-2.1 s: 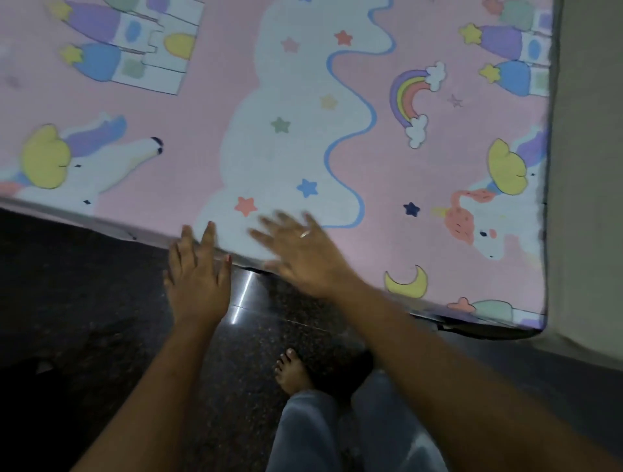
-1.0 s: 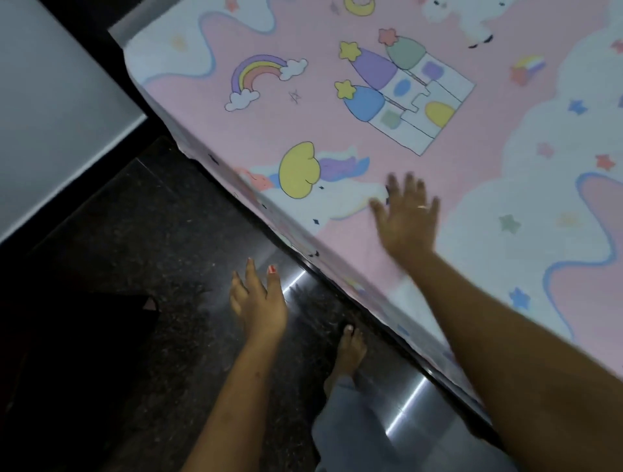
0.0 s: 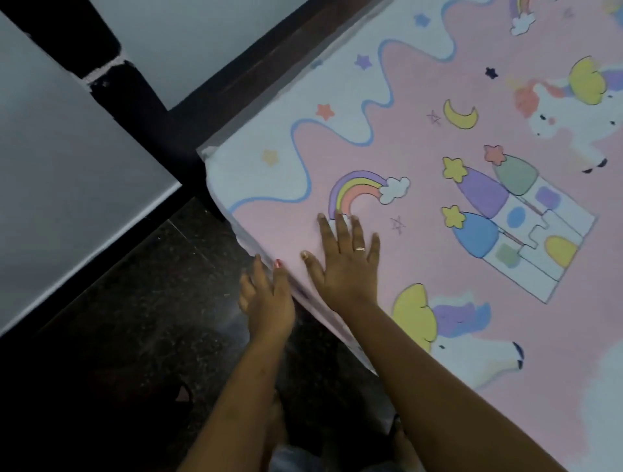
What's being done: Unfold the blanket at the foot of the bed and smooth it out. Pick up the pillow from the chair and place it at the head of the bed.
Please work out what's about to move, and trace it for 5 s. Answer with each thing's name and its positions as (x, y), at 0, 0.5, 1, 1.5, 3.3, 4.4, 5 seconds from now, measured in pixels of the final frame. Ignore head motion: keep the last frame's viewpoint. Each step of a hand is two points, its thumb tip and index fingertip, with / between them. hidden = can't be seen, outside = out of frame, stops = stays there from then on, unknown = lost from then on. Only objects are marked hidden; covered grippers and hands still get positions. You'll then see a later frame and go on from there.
left hand: (273, 259)/(254, 251) (208, 219)/(192, 204) (245, 207)/(214, 172) (244, 214)/(212, 174) (256, 356)/(225, 318) unknown
right hand: (307, 251)/(324, 219) (225, 173)/(217, 152) (220, 163)/(226, 161) (223, 163)/(220, 159) (241, 291)/(217, 245) unknown

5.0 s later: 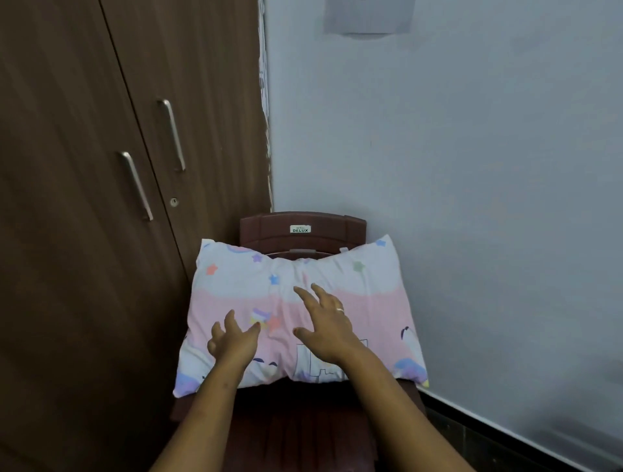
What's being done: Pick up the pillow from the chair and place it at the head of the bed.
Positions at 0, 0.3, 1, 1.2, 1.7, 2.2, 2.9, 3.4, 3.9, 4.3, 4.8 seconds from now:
pink and white patterned pillow: (297, 313) (297, 313) (308, 310) (308, 311) (302, 298) (306, 259) (522, 372) outside outside outside outside
left hand: (255, 320)/(229, 309) (247, 327)/(226, 322) (253, 334)/(269, 362) (257, 326)/(273, 336) (234, 271)/(249, 276) (246, 197)/(261, 206) (514, 284)/(465, 258) outside outside outside outside
right hand: (296, 326)/(296, 284) (295, 315)/(294, 280) (300, 276)/(301, 253) (299, 281)/(311, 268) (334, 269)/(340, 273) (371, 245)/(346, 260) (609, 348)/(575, 341) outside outside unknown

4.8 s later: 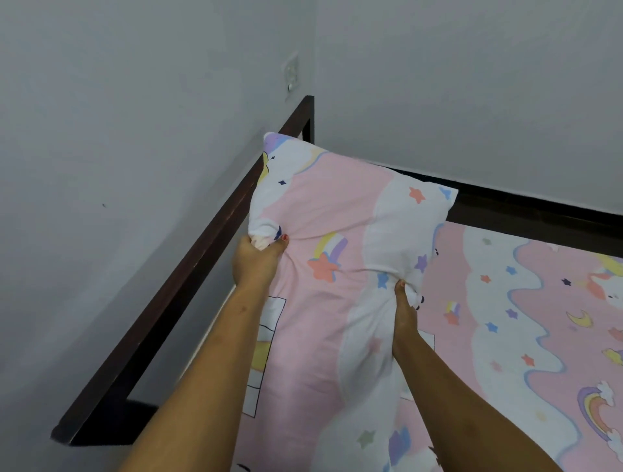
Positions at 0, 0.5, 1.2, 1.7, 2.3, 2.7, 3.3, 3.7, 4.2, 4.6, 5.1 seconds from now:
pink and white patterned pillow: (331, 311) (342, 280) (320, 273) (315, 282) (319, 285) (323, 285) (321, 296) stops
left hand: (284, 235)/(265, 234) (301, 213)/(283, 215) (301, 252)/(281, 232) (299, 269)/(284, 256) (300, 268)/(281, 257) (297, 266)/(287, 243) (326, 271)/(314, 255) (339, 324)/(322, 295) (245, 335)/(231, 344) (226, 368)/(225, 378) (273, 303)/(270, 296)
right hand: (395, 282)/(384, 297) (391, 258)/(382, 275) (336, 245)/(351, 237) (310, 264)/(328, 254) (349, 253)/(367, 249) (360, 262)/(379, 257) (315, 252)/(324, 238) (300, 264)/(302, 249) (252, 301)/(254, 305) (229, 359)/(239, 348) (265, 294)/(257, 290)

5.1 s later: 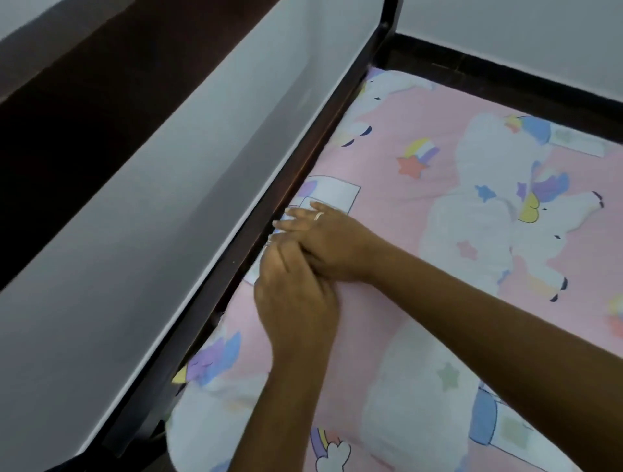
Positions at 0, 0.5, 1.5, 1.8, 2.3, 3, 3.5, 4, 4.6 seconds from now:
pink and white patterned pillow: (389, 268) (389, 268) (389, 268) (386, 262) (411, 349) outside outside stops
left hand: (302, 271)/(298, 254) (376, 234)/(334, 204) (473, 438)/(473, 338) (455, 446)/(472, 384) outside outside outside outside outside
right hand: (287, 248)/(273, 236) (442, 113)/(460, 101) (492, 190)/(505, 176) (494, 205)/(520, 206) (420, 462)/(401, 434) outside outside outside outside

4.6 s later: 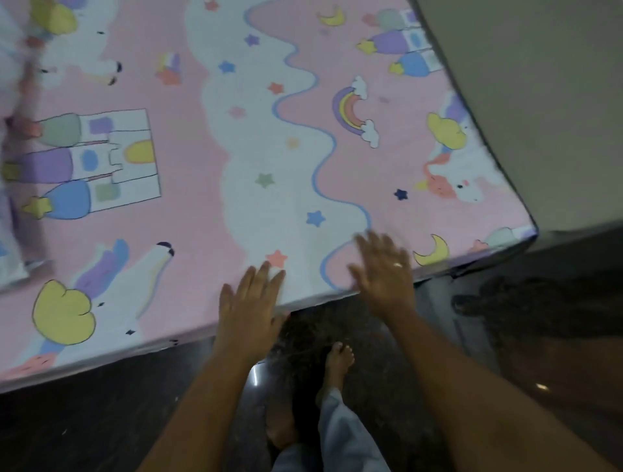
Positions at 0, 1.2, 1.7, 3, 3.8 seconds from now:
left hand: (287, 313)/(277, 283) (397, 267)/(387, 234) (449, 257)/(435, 227) (572, 151)/(551, 139) (609, 167)/(565, 160)
right hand: (351, 265)/(356, 239) (485, 238)/(446, 244) (537, 177)/(548, 164) (514, 176)/(519, 158) outside

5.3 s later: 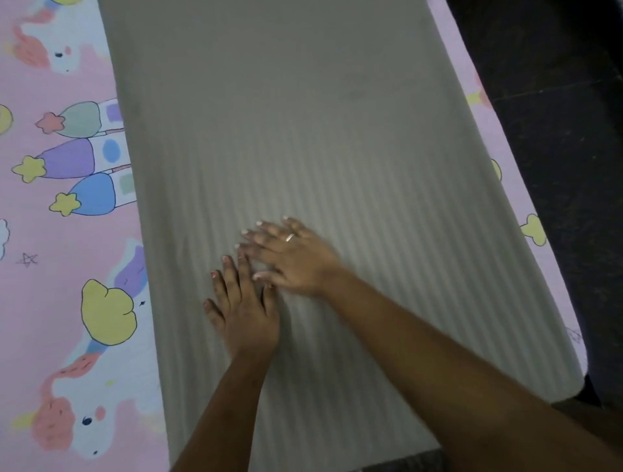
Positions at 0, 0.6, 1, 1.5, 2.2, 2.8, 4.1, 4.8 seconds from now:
left hand: (267, 282)/(236, 256) (265, 282)/(235, 256) (272, 282)/(240, 260) (419, 318)/(365, 319) (495, 291)/(421, 307) (479, 209)/(434, 230) (393, 78)/(360, 97) (348, 40)/(316, 45)
right hand: (259, 274)/(248, 248) (282, 279)/(273, 246) (431, 174)/(427, 145) (488, 328)/(451, 309) (450, 193)/(421, 176) (425, 82)/(398, 69) outside outside

